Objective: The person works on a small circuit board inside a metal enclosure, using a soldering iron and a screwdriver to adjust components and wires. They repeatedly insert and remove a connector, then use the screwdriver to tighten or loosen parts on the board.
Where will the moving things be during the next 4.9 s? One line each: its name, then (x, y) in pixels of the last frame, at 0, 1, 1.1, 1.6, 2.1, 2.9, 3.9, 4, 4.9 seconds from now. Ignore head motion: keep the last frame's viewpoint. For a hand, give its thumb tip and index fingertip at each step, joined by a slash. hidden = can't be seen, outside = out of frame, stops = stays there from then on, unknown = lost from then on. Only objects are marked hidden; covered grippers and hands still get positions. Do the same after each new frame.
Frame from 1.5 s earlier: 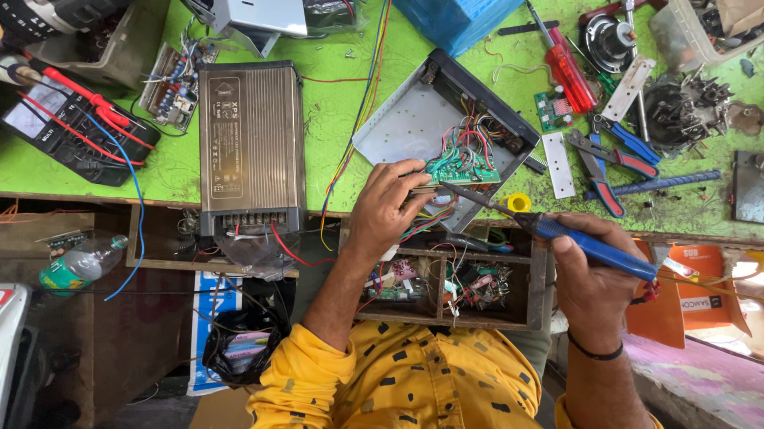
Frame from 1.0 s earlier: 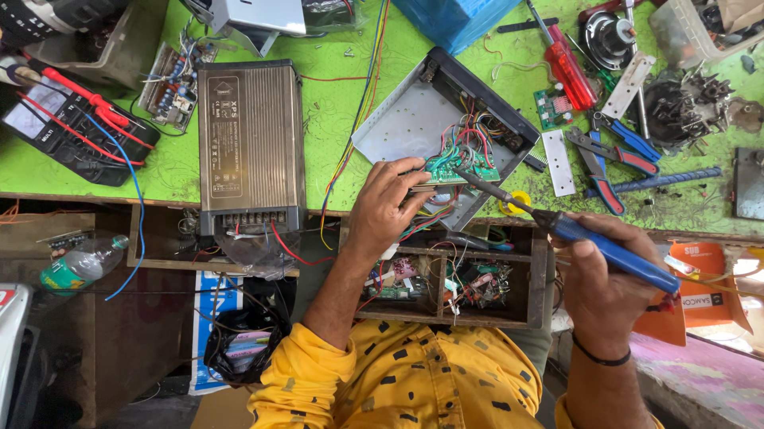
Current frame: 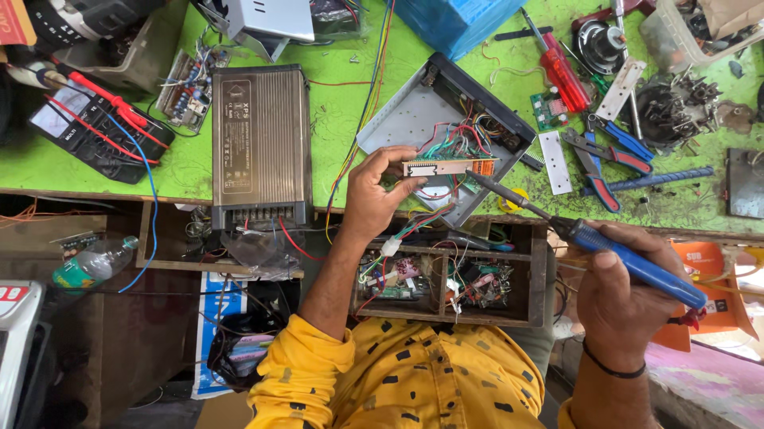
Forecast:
blue-handled soldering iron: (583, 235) (583, 223) (619, 224) (714, 237) (544, 217) (569, 266) outside outside outside
yellow solder wire spool: (513, 201) (513, 201) (513, 201) (513, 201) (521, 200) (479, 269) hidden hidden hidden
left hand: (423, 182)/(414, 153) (423, 179)/(413, 150) (423, 179)/(412, 146) (438, 195)/(420, 157) (447, 226)/(429, 195) (490, 277)/(498, 260) (675, 140)/(656, 125) (678, 83)/(666, 64) (674, 36)/(666, 27)
right hand: (609, 252)/(607, 238) (574, 245)/(606, 235) (628, 239)/(662, 230) (692, 251)/(709, 251) (513, 212)/(536, 188) (493, 297)/(517, 267) (729, 292)/(733, 296) outside outside

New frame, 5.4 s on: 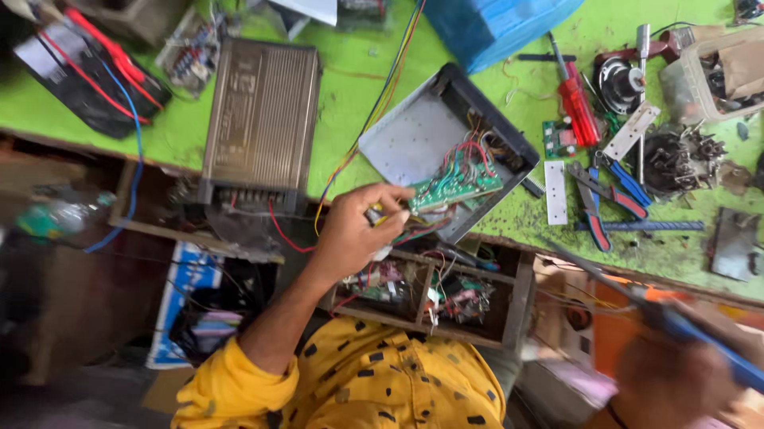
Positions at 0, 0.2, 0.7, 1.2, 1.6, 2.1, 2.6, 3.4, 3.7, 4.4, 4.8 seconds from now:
blue-handled soldering iron: (666, 317) (562, 274) (513, 268) (507, 259) (508, 257) (508, 249) (509, 247) (530, 258) (539, 265) (564, 294) (569, 298)
green circuit board with wires: (455, 187) (463, 188) (467, 187) (467, 183) (460, 185) (444, 185) (422, 183) (385, 172) stops
yellow solder wire spool: (376, 213) (354, 212) (345, 214) (354, 203) (356, 202) (353, 202) (353, 200) (347, 190) stops
left hand: (407, 214)/(399, 212) (384, 211)/(373, 210) (378, 210)/(369, 211) (386, 201)/(376, 200) (387, 202)/(376, 200) (386, 203)/(376, 203) (386, 198)/(376, 198) (382, 197)/(375, 154) (372, 186)/(372, 181) (377, 181)/(373, 183) (376, 176)/(371, 181)
right hand: (688, 339)/(686, 320) (600, 309)/(604, 295) (531, 283)/(543, 272) (525, 272)/(542, 255) (523, 268)/(538, 252) (526, 261)/(535, 242) (528, 258)/(538, 241) (553, 270)/(558, 258) (562, 280)/(571, 267) (591, 313)/(599, 299) (599, 321)/(606, 305)

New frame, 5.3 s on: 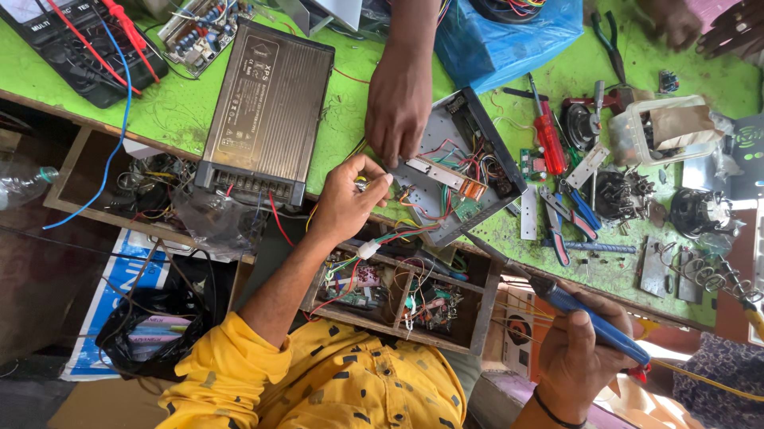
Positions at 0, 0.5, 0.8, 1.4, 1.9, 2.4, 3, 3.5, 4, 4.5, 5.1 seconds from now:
blue-handled soldering iron: (555, 296) (552, 298) (546, 301) (547, 301) (533, 294) (522, 299) (522, 305) (523, 305) (522, 307) (560, 330) outside
left hand: (388, 177)/(383, 182) (389, 177)/(383, 180) (389, 178)/(384, 181) (390, 178)/(383, 181) (390, 173)/(386, 177) (389, 174)/(383, 179) (388, 176)/(382, 180) (388, 176)/(382, 181) (389, 177)/(384, 181) (380, 174)/(374, 166) (383, 169)/(368, 138)
right hand: (584, 313)/(585, 300) (576, 317)/(577, 306) (567, 318)/(572, 303) (570, 319)/(574, 304) (554, 310)/(554, 295) (536, 310)/(541, 299) (541, 318)/(547, 303) (543, 321)/(545, 304) (542, 322)/(546, 305) (595, 343)/(600, 333) outside

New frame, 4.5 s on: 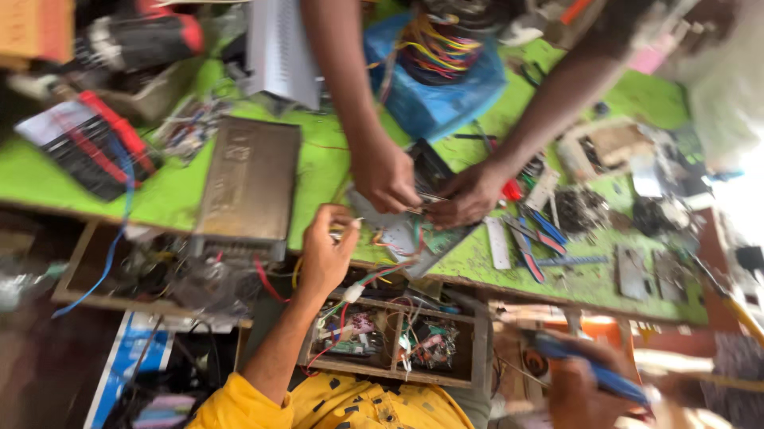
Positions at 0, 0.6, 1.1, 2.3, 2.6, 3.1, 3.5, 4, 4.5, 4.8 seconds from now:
blue-handled soldering iron: (549, 347) outside hidden (692, 301) stops
green circuit board with wires: (430, 200) (430, 200) (430, 200) (421, 224) (428, 227) (429, 217) stops
left hand: (355, 224)/(349, 218) (357, 220)/(339, 195) (373, 216)/(363, 183) (419, 251)/(418, 200) (428, 245)/(421, 217) (429, 233)/(421, 208) (427, 234)/(420, 208) stops
right hand: (584, 354)/(588, 344) outside (658, 309)/(659, 309) (432, 245)/(432, 231) (444, 248)/(446, 233) (448, 234)/(450, 222) (445, 238)/(449, 226) stops

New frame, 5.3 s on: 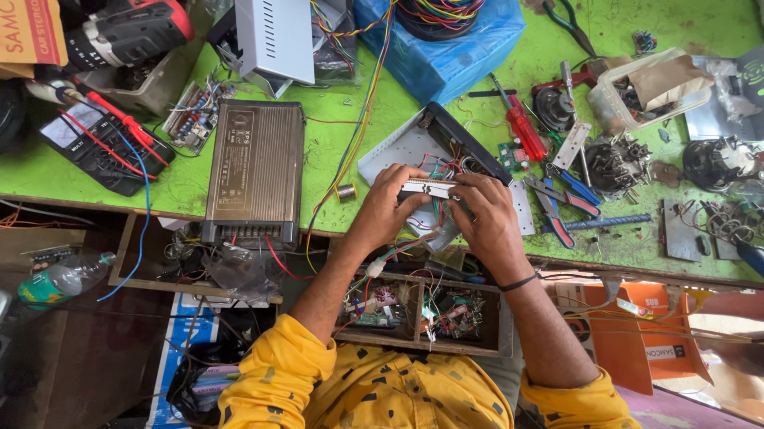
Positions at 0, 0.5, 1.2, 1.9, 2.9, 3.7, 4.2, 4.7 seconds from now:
green circuit board with wires: (434, 184) (433, 185) (428, 190) (425, 196) (425, 196) (429, 196) (437, 171) (434, 180)
small white and black connector: (426, 189) (425, 190) (446, 207) (453, 281) (448, 284) (483, 196) (439, 175) (427, 184)
left hand: (430, 199)/(423, 175) (428, 202)/(421, 178) (426, 207)/(405, 172) (439, 292)/(442, 277) (437, 293)/(437, 278) (420, 209)/(412, 172) (432, 188)/(432, 162) (432, 196)/(428, 172)
right hand: (452, 204)/(455, 190) (451, 206)/(454, 191) (458, 216)/(461, 211) (460, 295)/(459, 281) (457, 295)/(453, 281) (492, 207)/(496, 199) (452, 185)/(449, 176) (449, 194)/(444, 185)

